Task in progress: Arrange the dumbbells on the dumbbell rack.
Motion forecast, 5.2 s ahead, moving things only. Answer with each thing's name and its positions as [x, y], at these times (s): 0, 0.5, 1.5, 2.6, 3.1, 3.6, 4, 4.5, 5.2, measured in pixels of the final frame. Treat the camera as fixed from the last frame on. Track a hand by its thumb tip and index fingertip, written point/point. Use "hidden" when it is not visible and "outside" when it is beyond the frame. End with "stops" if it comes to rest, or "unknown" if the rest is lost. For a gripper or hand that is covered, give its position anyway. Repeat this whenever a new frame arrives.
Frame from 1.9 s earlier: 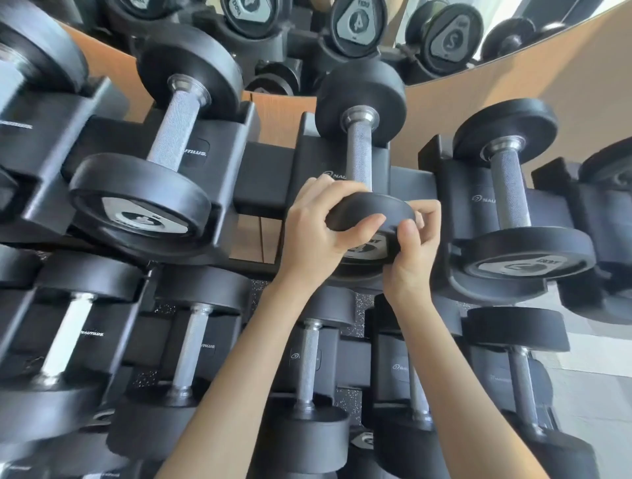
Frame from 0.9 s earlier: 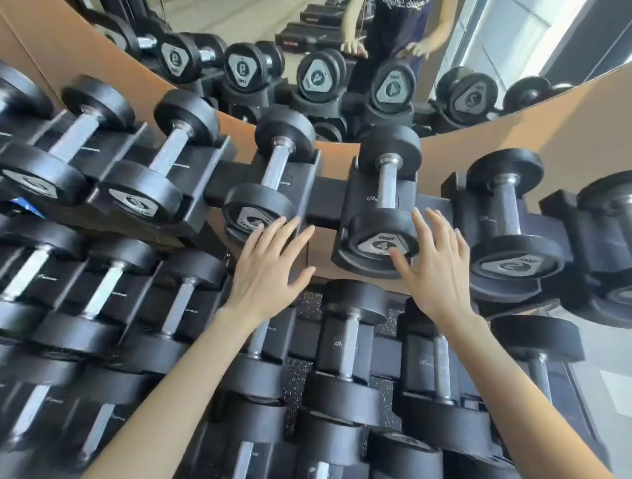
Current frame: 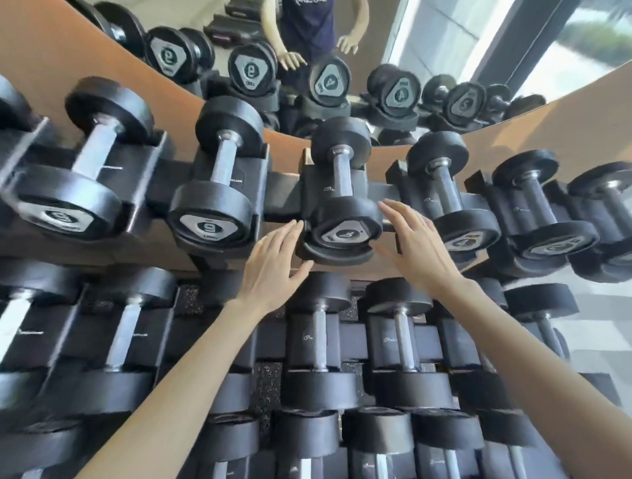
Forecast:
left hand: [310, 259]/[299, 227] [323, 231]/[311, 213] [334, 223]/[327, 202] [362, 214]/[349, 195] [335, 222]/[323, 200] [207, 330]/[197, 289] [118, 328]/[120, 280] [160, 266]/[150, 229] [189, 214]/[187, 187]
right hand: [373, 240]/[382, 205] [322, 217]/[327, 200] [338, 212]/[347, 197] [363, 208]/[371, 205] [354, 211]/[358, 199] [317, 338]/[331, 287] [257, 323]/[270, 266] [191, 222]/[200, 178] [201, 205]/[215, 183]

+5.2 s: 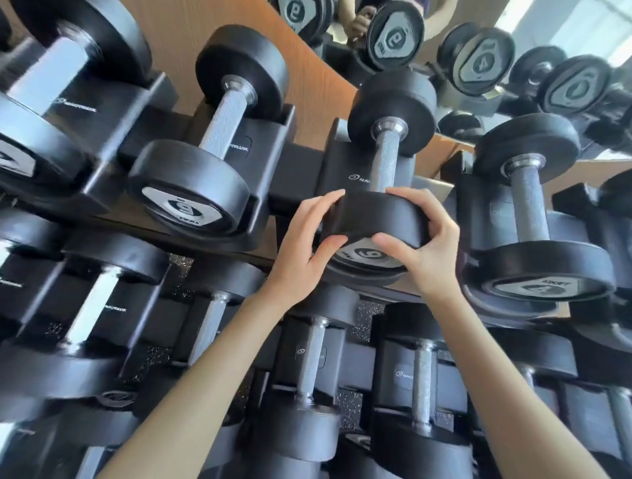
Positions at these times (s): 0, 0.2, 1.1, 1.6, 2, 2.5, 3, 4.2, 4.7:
left hand: [339, 231]/[338, 192] [346, 232]/[345, 191] [384, 233]/[369, 185] [338, 220]/[339, 199] [390, 232]/[378, 187] [358, 236]/[353, 192] [385, 246]/[378, 192] [132, 407]/[156, 332] outside
right hand: [372, 228]/[386, 195] [382, 229]/[390, 198] [394, 227]/[402, 209] [342, 222]/[369, 195] [401, 233]/[403, 223] [370, 221]/[389, 197] [408, 235]/[414, 210] [281, 422]/[319, 355] outside

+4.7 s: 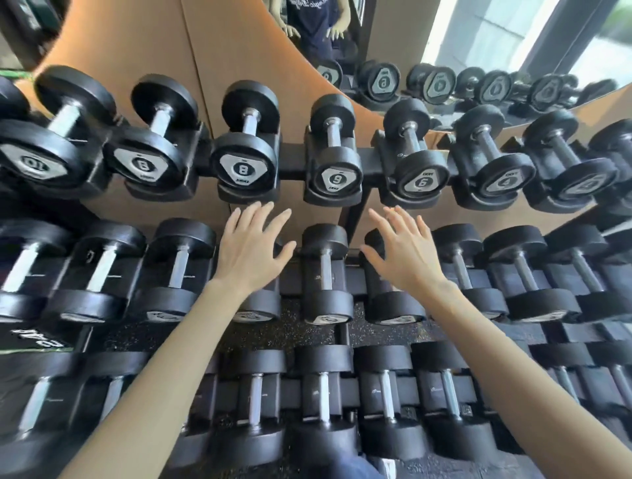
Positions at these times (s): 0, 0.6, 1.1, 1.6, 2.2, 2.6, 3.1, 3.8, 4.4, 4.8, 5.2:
left hand: [289, 240]/[282, 213] [308, 218]/[301, 196] [322, 181]/[309, 157] [326, 181]/[317, 161] [317, 170]/[313, 153] [332, 160]/[326, 149] [321, 176]/[315, 158] [335, 161]/[330, 147] [328, 157]/[327, 150] [330, 155]/[328, 150] [335, 155]/[331, 151]
right hand: [365, 245]/[374, 208] [361, 222]/[370, 192] [338, 168]/[343, 144] [327, 162]/[332, 148] [315, 163]/[323, 152] [336, 156]/[343, 148] [326, 162]/[331, 151] [355, 149]/[349, 159] [336, 156]/[342, 145] [345, 157]/[346, 149] [352, 157]/[351, 152]

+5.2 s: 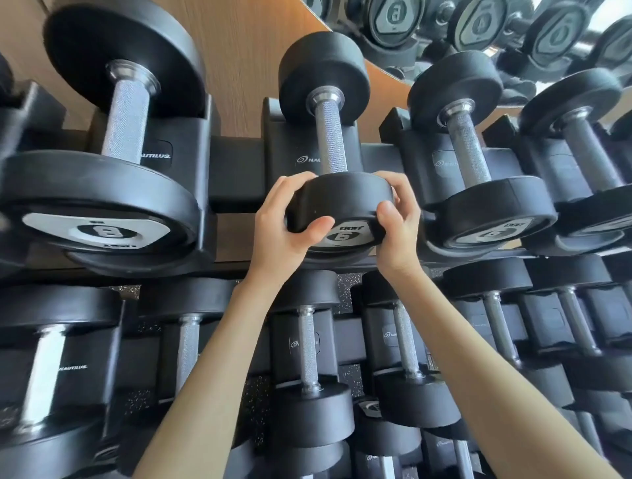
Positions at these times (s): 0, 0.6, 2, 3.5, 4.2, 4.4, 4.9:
black 6 kg dumbbell: [331, 138] [323, 139] [317, 141] stops
left hand: [334, 205]/[319, 179] [314, 203]/[308, 181] unknown
right hand: [370, 200]/[365, 182] [357, 196]/[357, 177] outside outside/[79, 167] [46, 176]/[119, 163] [111, 172]/[160, 178] outside/[40, 150]

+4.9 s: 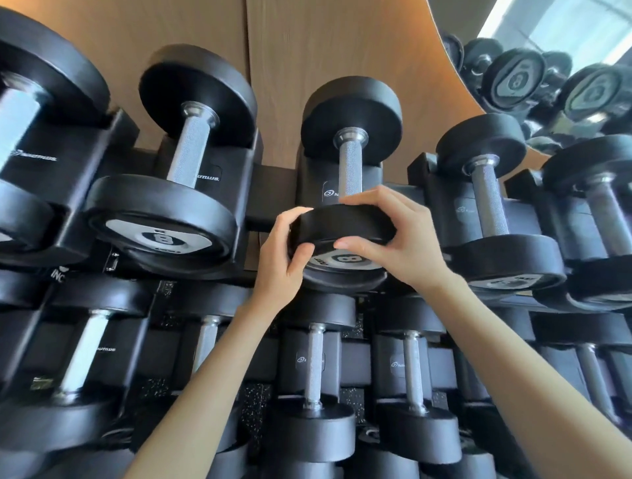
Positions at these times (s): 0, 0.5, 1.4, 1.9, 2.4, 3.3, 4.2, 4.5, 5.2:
left hand: [311, 231]/[308, 207] [355, 225]/[355, 187] [323, 212]/[322, 194] [403, 233]/[379, 202] [321, 229]/[319, 203] [322, 233]/[323, 208] outside outside outside
right hand: [334, 236]/[345, 201] [404, 219]/[392, 196] [338, 231]/[348, 196] [429, 227]/[408, 205] [355, 233]/[362, 202] [353, 226]/[362, 197] outside outside [109, 370]/[149, 299]

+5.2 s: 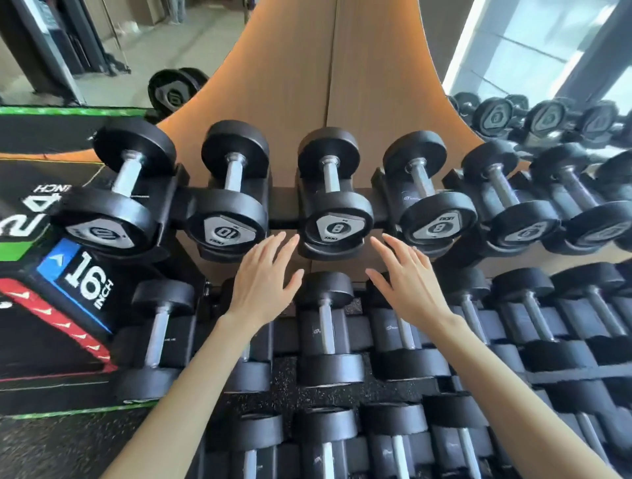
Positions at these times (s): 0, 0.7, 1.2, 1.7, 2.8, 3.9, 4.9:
left hand: [298, 269]/[291, 241] [315, 215]/[316, 196] [330, 200]/[326, 188] [319, 197]/[320, 185] [365, 198]/[359, 185] [355, 201]/[345, 186] [323, 214]/[311, 195]
right hand: [371, 268]/[377, 238] [329, 208]/[339, 201] [348, 198]/[353, 194] [342, 205]/[344, 189] [373, 203]/[371, 188] [374, 196]/[362, 191] [359, 207]/[356, 191]

